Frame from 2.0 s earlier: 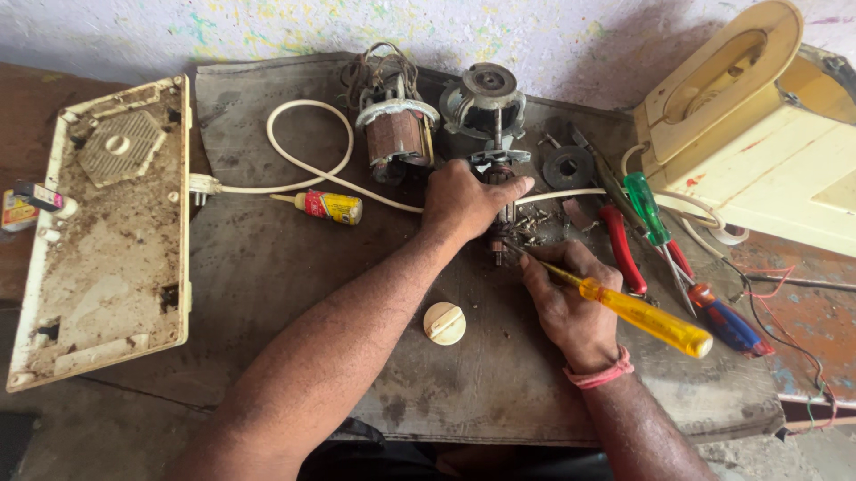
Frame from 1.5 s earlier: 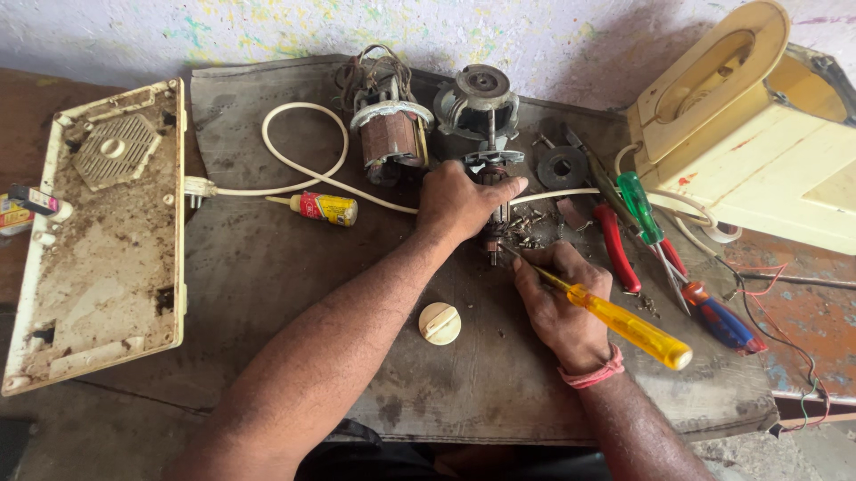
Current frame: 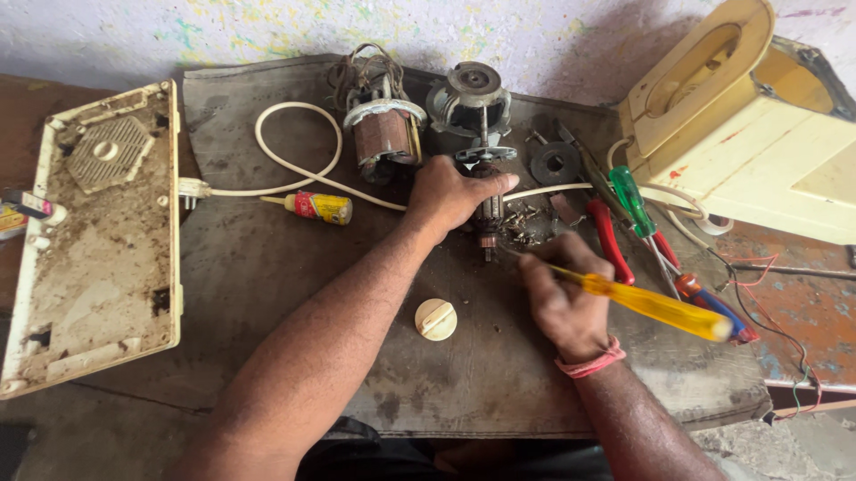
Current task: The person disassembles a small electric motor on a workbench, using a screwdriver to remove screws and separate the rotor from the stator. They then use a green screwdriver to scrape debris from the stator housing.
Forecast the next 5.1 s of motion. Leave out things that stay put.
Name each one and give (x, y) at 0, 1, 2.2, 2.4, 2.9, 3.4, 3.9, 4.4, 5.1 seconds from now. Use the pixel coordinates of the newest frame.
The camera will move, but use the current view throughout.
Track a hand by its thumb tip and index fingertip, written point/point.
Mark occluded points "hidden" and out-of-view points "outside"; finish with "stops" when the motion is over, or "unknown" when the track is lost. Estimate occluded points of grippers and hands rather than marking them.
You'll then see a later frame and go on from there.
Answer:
motor rotor with metal disc and shaft: (487, 194) (486, 196) (487, 188) (484, 166) (478, 148) (462, 136) (479, 141) (503, 154) (502, 148)
yellow-handled screwdriver: (631, 298) (595, 174) stops
small piece of brown sandpaper: (563, 210) hidden hidden hidden (505, 205) hidden hidden hidden hidden
left hand: (511, 185)/(484, 185) (514, 186)/(487, 188) (511, 179)/(487, 184) (508, 154)/(491, 151) (501, 145)/(487, 118) (480, 132)/(462, 106) (509, 156)/(482, 106) (537, 182)/(513, 126) (537, 183)/(506, 109)
right hand: (531, 258)/(536, 262) (582, 231)/(566, 208) (499, 255)/(485, 240) (511, 240)/(499, 221) (500, 216)/(515, 200) (479, 189)/(507, 158) (493, 192)/(499, 168) (490, 201)/(494, 183) (497, 199)/(502, 187)

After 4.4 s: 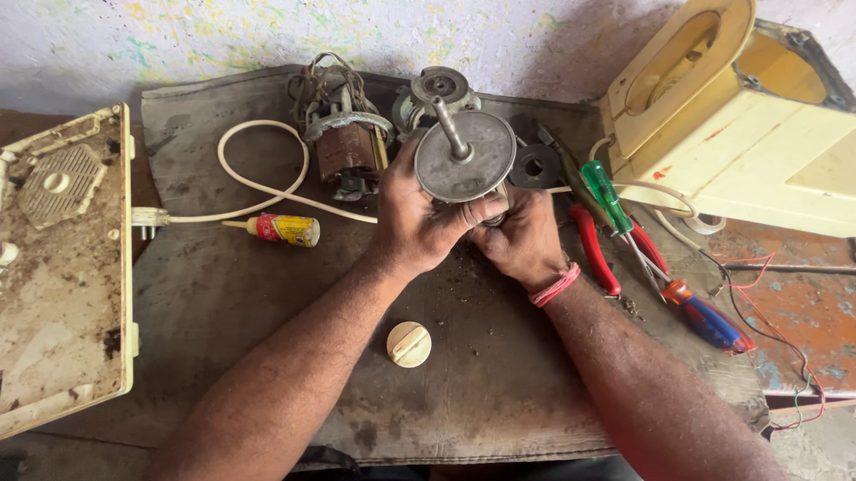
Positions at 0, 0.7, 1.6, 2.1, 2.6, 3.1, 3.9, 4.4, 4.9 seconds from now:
motor rotor with metal disc and shaft: (471, 171) (471, 163) (487, 174) (484, 180) (484, 171) (480, 167) (483, 172) (487, 166) (482, 174)
left hand: (502, 205)/(475, 142) (505, 204)/(470, 122) (479, 215)/(503, 173) (486, 223)/(517, 166) (506, 215)/(508, 147) (511, 213)/(505, 149) (491, 214)/(511, 167) (476, 206)/(503, 164) (490, 212)/(507, 151)
right hand: (463, 218)/(467, 199) (471, 216)/(476, 203) (467, 252)/(469, 232) (467, 260)/(472, 239) (467, 230)/(462, 218) (473, 225)/(475, 226) (474, 253)/(472, 213) (479, 252)/(484, 229) (471, 249)/(470, 235)

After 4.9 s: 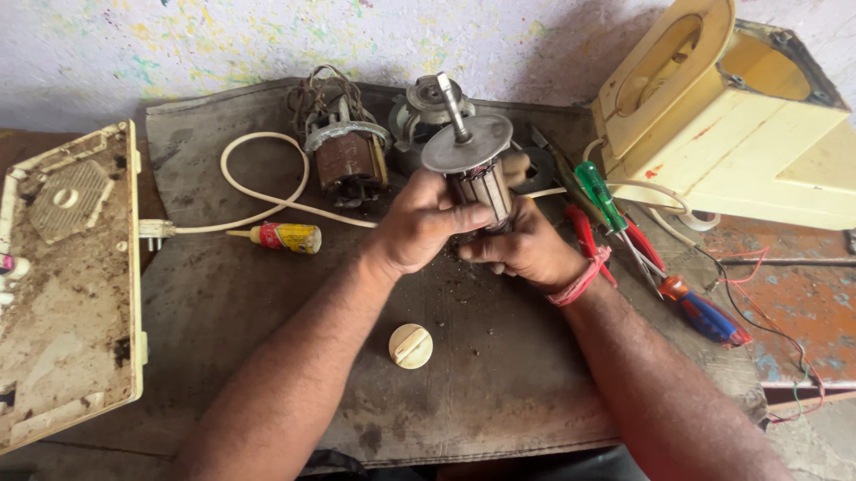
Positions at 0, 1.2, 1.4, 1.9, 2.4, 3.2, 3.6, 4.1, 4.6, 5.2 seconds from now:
motor rotor with metal disc and shaft: (476, 178) (474, 177) (465, 166) (464, 166) (478, 174) (432, 145) (439, 154) (426, 144) (431, 146) (441, 150)
small piece of brown sandpaper: hidden hidden hidden hidden hidden hidden hidden (525, 179) (505, 176) hidden
left hand: (484, 213)/(499, 155) (475, 211)/(494, 159) (505, 199)/(481, 142) (498, 196)/(478, 144) (484, 211)/(489, 154) (449, 156)/(441, 143) (463, 167)/(449, 145) (429, 150)/(430, 131) (434, 149)/(428, 133) (439, 153)/(442, 146)
right hand: (469, 251)/(468, 238) (471, 253)/(476, 241) (485, 212)/(491, 204) (481, 217)/(488, 215) (468, 249)/(475, 240) (556, 156)/(554, 143) (560, 166)/(571, 134) (531, 190)/(546, 159) (490, 186)/(512, 183) (495, 203)/(481, 213)

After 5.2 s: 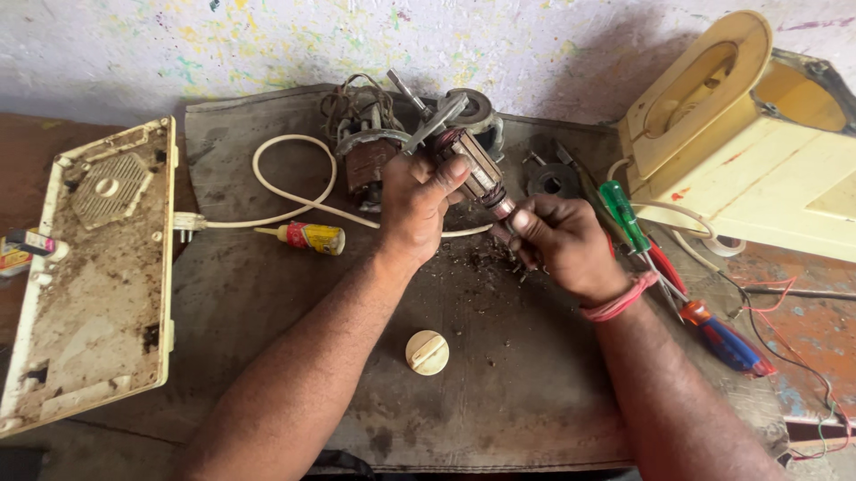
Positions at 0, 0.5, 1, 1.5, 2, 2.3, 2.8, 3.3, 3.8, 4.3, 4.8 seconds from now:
motor rotor with metal disc and shaft: (464, 160) (455, 154) (460, 159) (457, 161) (462, 154) (460, 155) (454, 159) (460, 160) (451, 160) (460, 158) (435, 150)
left hand: (463, 163)/(465, 156) (462, 152)/(453, 144) (472, 165)/(460, 146) (461, 192)/(462, 123) (468, 186)/(474, 137) (471, 182)/(474, 140) (490, 180)/(480, 167) (490, 190)/(475, 153) (483, 178)/(470, 140) (476, 177)/(475, 155) (448, 157)/(442, 152)
right hand: (514, 213)/(500, 223) (506, 219)/(520, 215) (507, 217)/(521, 220) (492, 232)/(498, 235) (497, 228)/(485, 232) (496, 226)/(486, 226) (494, 224)/(502, 232) (499, 223)/(506, 224) (498, 223)/(511, 227) (493, 230)/(489, 234) (600, 165)/(580, 163)

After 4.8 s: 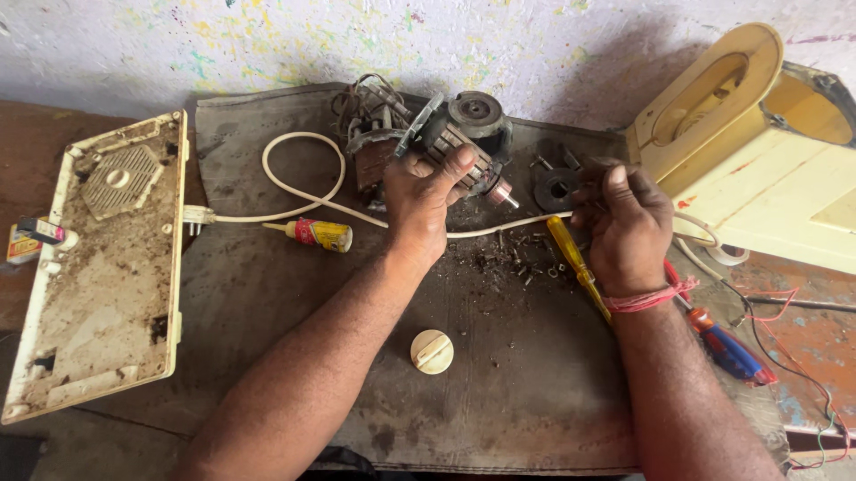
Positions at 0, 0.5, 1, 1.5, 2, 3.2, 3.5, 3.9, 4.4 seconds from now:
motor rotor with metal disc and shaft: (453, 150) (478, 166) (501, 195) (482, 177) (489, 185) (482, 235) stops
small piece of brown sandpaper: (593, 190) (590, 189) (591, 199) (498, 212) (501, 219) (503, 230) hidden hidden hidden
left hand: (467, 156)/(460, 151) (478, 162)/(475, 146) (496, 180)/(500, 165) (488, 172)/(486, 153) (505, 175)/(490, 144) (502, 182)/(466, 175) (512, 196)/(499, 174) (494, 196)/(501, 179) (487, 197)/(492, 183)
right hand: (617, 169)/(597, 166) (587, 203)/(586, 177) (569, 188)/(582, 189) (489, 233)/(504, 206) (490, 237)/(514, 207) (496, 241)/(499, 226) (505, 234)/(511, 222) (498, 235)/(503, 230) (491, 219)/(502, 223)

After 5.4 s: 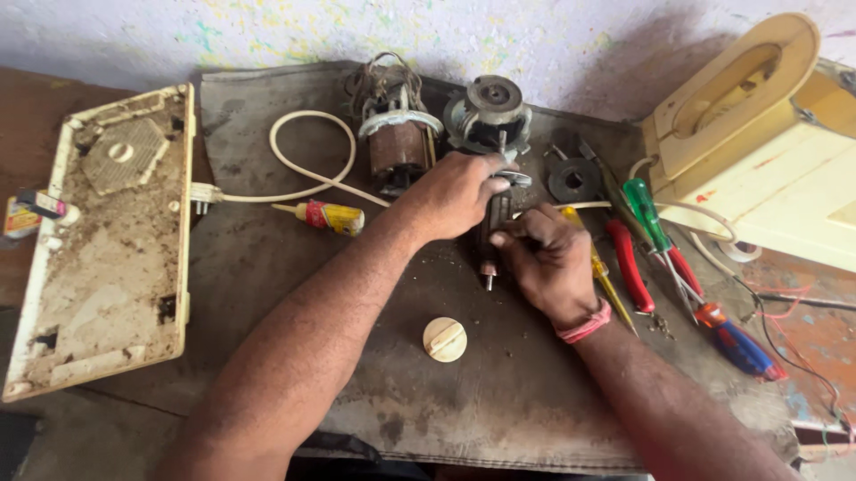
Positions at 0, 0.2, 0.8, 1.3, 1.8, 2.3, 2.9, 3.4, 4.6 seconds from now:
small piece of brown sandpaper: (514, 234) (526, 200) (526, 199) hidden hidden hidden hidden hidden hidden
left hand: (505, 183)/(513, 162) (504, 182)/(513, 166) (501, 186)/(510, 167) (496, 182)/(514, 165) (499, 181)/(506, 159) (497, 186)/(511, 168) (493, 185)/(512, 163) (488, 183)/(505, 160) (483, 186)/(505, 158)
right hand: (498, 240)/(511, 237) (507, 206)/(520, 202) (506, 204)/(524, 204) (500, 227)/(509, 222) (504, 207)/(517, 205) (499, 228)/(511, 225) (500, 231)/(512, 228) (504, 208)/(516, 211) (560, 186)/(569, 197)

